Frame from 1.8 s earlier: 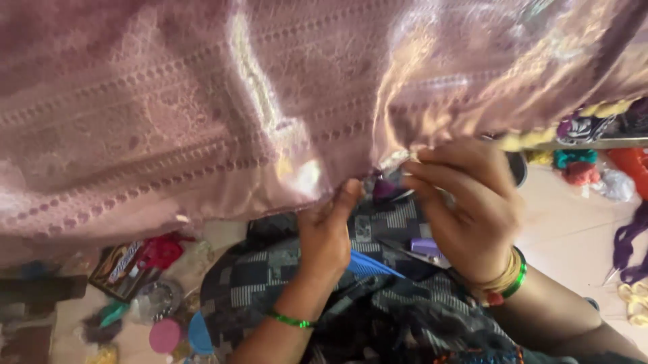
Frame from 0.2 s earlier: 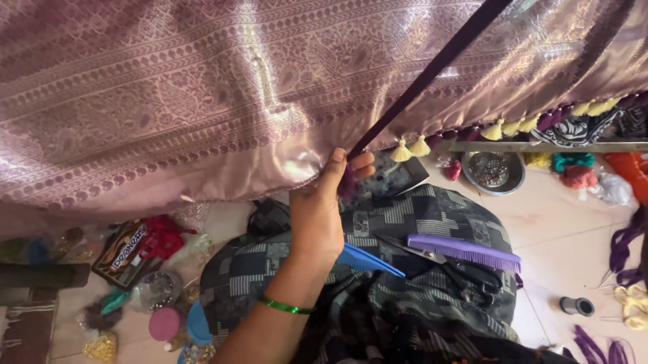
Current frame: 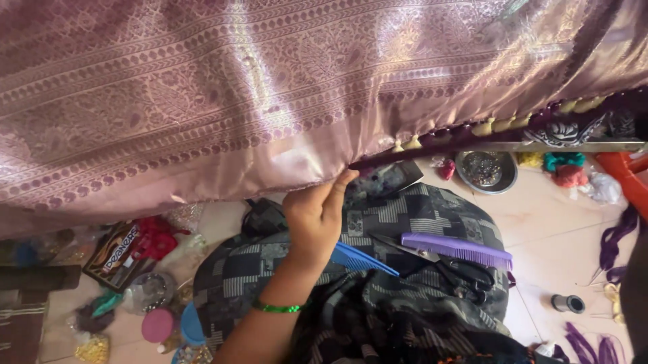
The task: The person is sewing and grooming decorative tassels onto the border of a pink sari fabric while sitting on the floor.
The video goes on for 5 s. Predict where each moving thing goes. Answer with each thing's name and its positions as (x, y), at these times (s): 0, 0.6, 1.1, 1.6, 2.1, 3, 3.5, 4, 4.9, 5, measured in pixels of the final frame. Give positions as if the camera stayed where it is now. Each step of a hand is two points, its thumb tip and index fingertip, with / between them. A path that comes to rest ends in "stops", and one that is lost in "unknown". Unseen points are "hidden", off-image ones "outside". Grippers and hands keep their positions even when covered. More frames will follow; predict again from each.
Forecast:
purple plastic comb: (457, 251) (457, 251) (457, 251) (457, 251) (426, 183) (421, 188) (371, 265) (359, 259) stops
purple thread bundle with needle: (446, 148) (337, 205) (341, 179) (343, 183) (340, 194) (349, 189) (347, 185) (341, 187) (337, 194) (333, 198)
pink brocade sari: (294, 91) (288, 92) (296, 97) (292, 131) (300, 112) (300, 101) (301, 99) (298, 86) (333, 80) (327, 84)
left hand: (342, 171)/(347, 165) (335, 170)/(349, 169) (330, 168)/(328, 166) (336, 152)/(338, 155) (350, 156)/(358, 164) (348, 159)/(356, 169) (352, 190)/(360, 190) (362, 190)/(347, 173) (336, 175)/(340, 172) (334, 174)/(338, 172)

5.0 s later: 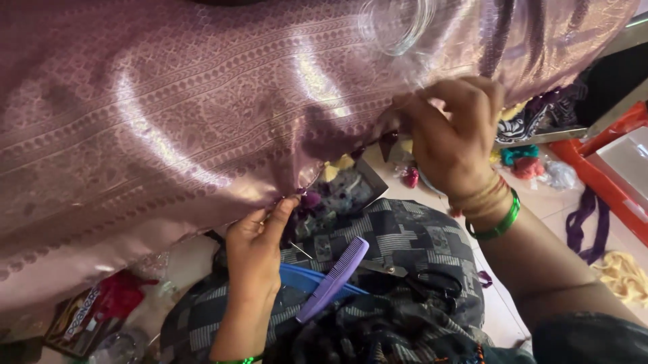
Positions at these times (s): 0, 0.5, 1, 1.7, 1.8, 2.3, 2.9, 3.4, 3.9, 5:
purple thread bundle with needle: (290, 227) (302, 225) (301, 222) (315, 229) (315, 228) hidden hidden hidden hidden (294, 213)
thin silver thread strand: (413, 86) (362, 144) (422, 115) (347, 207) (345, 198) (313, 254) (293, 234) (273, 239) (286, 242) (279, 238)
pink brocade sari: (263, 116) (277, 114) (277, 109) (247, 128) (242, 130) (230, 140) (219, 142) (220, 146) stops
left hand: (286, 204)/(291, 200) (300, 204)/(304, 202) (297, 203)/(301, 199) (310, 203)/(319, 203) (309, 203)/(320, 203) (298, 201)/(307, 201) (297, 203)/(309, 205) (289, 200)/(298, 197) (283, 198)/(289, 195) (282, 197)/(289, 195)
right hand: (410, 107)/(397, 96) (360, 187)/(349, 188) (421, 138)/(432, 130) (331, 246)/(327, 238) (336, 245)/(330, 239) (350, 275)/(348, 270) (349, 237)/(335, 225) (352, 206)/(340, 190) (317, 266)/(316, 257) (457, 294)/(455, 283)

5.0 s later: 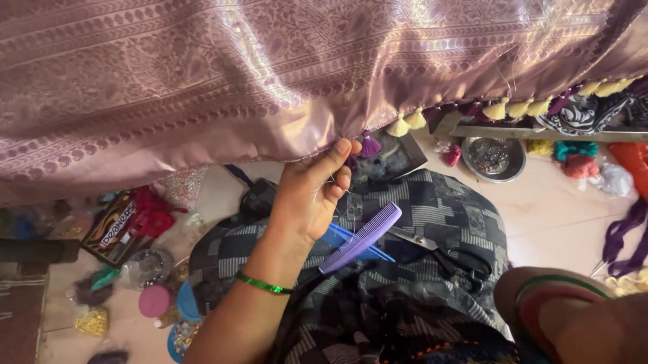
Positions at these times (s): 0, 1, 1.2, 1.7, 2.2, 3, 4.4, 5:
purple thread bundle with needle: (350, 164) (332, 186) (328, 191) hidden hidden hidden hidden (365, 172)
thin silver thread strand: (337, 184) (328, 194) (365, 152) (325, 136) (357, 130) (325, 136) (334, 145) (360, 146)
pink brocade sari: (289, 76) (281, 73) (290, 70) (277, 56) (288, 54) (288, 42) (317, 36) (314, 53)
left hand: (342, 143)/(348, 144) (340, 140)/(344, 136) (350, 150)/(344, 135) (340, 146)/(346, 142) (352, 143)/(351, 138) (345, 146)/(340, 143) (340, 146)/(343, 140) (359, 156)/(351, 149)
right hand: (540, 278)/(543, 266) (355, 203)/(357, 179) (390, 153)/(387, 157) (327, 132)/(316, 122) (345, 121)/(345, 108) (333, 131)/(322, 125) (333, 135)/(328, 120) (372, 145)/(367, 145)

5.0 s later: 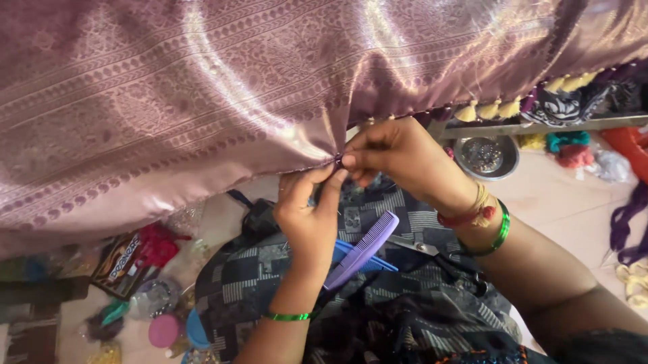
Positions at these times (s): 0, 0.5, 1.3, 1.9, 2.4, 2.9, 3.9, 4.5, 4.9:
purple thread bundle with needle: (342, 187) (321, 192) stops
thin silver thread strand: (339, 162) (330, 168) (337, 170) (332, 162) (322, 171) (319, 171) (332, 171) (330, 177) (324, 177)
left hand: (339, 172)/(330, 166) (332, 175)/(320, 173) (334, 179)/(336, 169) (335, 172)/(328, 167) (325, 181)/(322, 177) (327, 179)/(320, 181) (342, 198)/(333, 186) (320, 191)/(313, 189) (307, 176)/(300, 183)
right hand: (349, 160)/(345, 160) (340, 164)/(339, 163) (363, 184)/(356, 176) (411, 243)/(413, 252) (339, 178)/(317, 141) (338, 179)/(321, 163) (345, 181)/(342, 176) (355, 180)/(344, 172) (371, 178)/(340, 175)

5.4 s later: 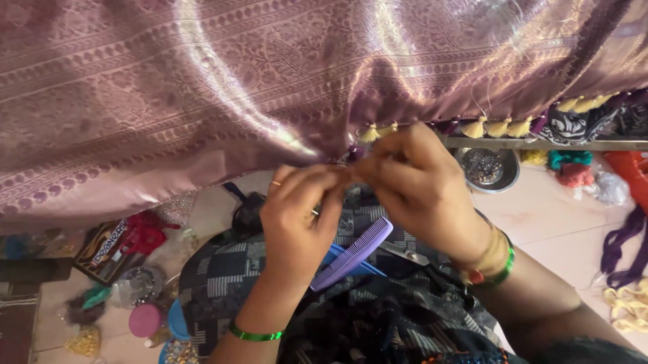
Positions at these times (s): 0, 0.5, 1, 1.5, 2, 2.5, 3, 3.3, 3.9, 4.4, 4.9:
black-handled scissors: (426, 261) (426, 261) (426, 261) (426, 261) (426, 261) (426, 261) (489, 294) (470, 292) (441, 227) (439, 184) (409, 150)
purple thread bundle with needle: (336, 184) (336, 184) (336, 184) (336, 184) (336, 184) (336, 184) (336, 184) (336, 184) (336, 184) (308, 206) (318, 201)
thin silver thread strand: (344, 164) (320, 174) (357, 188) (347, 178) (321, 162) (336, 136) (337, 145) (320, 145) hidden hidden hidden
left hand: (340, 177)/(342, 170) (324, 180)/(321, 179) (343, 190)/(343, 187) (318, 165)/(313, 171) (323, 178)/(317, 174) (332, 146)/(329, 147) (336, 153)/(331, 153) (316, 157)/(310, 160) (299, 141)/(303, 138) (319, 146)/(328, 143) (324, 149)/(334, 149)
right hand: (373, 175)/(356, 165) (343, 182)/(325, 166) (361, 197)/(352, 178) (372, 168)/(377, 167) (422, 267)/(411, 256) (502, 331)/(487, 294) (509, 294)/(490, 275) (481, 292)/(480, 273) (464, 234)/(469, 223) (460, 215)/(464, 174) (454, 169)/(446, 137)

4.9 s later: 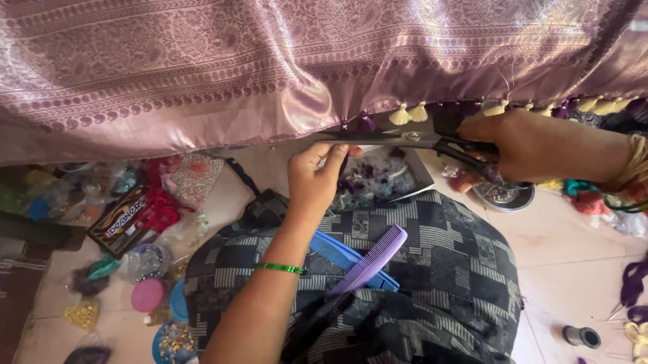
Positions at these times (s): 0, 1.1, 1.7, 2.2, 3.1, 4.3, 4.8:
black-handled scissors: (425, 141) hidden (463, 269) stops
purple thread bundle with needle: (340, 167) (305, 229) (383, 161) (466, 176) (354, 179) (349, 172) (356, 156)
pink brocade sari: (294, 66) (294, 66) (294, 66) (294, 66) (302, 80) (314, 81) (316, 73)
left hand: (344, 144)/(353, 146) (300, 247)/(313, 249) (322, 138)/(330, 138) (335, 193)/(326, 173) (325, 140)/(333, 138) (345, 143)/(362, 163) (349, 147)/(360, 153)
right hand: (467, 175)/(462, 146) (322, 233)/(305, 222) (452, 171)/(446, 152) (476, 169)/(469, 161) (357, 161)/(352, 159) (359, 154)/(362, 151) (373, 138)/(374, 131)

